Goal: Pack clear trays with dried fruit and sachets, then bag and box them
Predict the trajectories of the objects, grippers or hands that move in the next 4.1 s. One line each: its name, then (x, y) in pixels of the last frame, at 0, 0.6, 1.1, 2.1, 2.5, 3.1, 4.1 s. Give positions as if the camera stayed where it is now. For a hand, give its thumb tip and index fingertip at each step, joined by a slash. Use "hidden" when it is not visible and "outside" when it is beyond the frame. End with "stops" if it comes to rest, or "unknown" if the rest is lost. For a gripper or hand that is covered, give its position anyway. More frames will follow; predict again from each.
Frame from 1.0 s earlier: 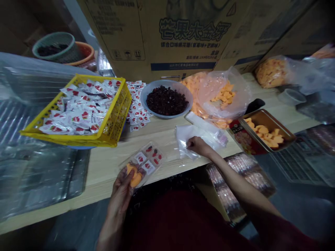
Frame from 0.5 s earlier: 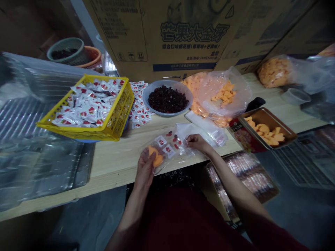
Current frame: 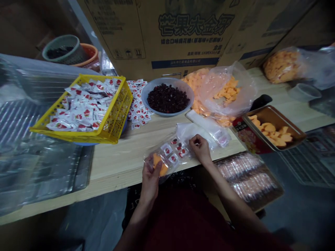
clear tray filled with dried fruit and sachets: (168, 155) (170, 159) (174, 153) (192, 136) (193, 139) (232, 150) (242, 198)
clear plastic packaging bag: (190, 138) (190, 140) (189, 140) (190, 137) (191, 140) (232, 150) (242, 198)
left hand: (161, 162)/(155, 155) (166, 166)/(160, 160) (170, 155)/(165, 151) (177, 147)/(171, 145) (175, 146)/(176, 149) (225, 152)/(231, 145) (246, 191)/(251, 196)
right hand: (191, 141)/(193, 144) (185, 143)/(184, 142) (183, 145)/(181, 146) (182, 151)/(179, 156) (189, 162)/(184, 150) (255, 167)/(256, 156) (240, 196)/(242, 195)

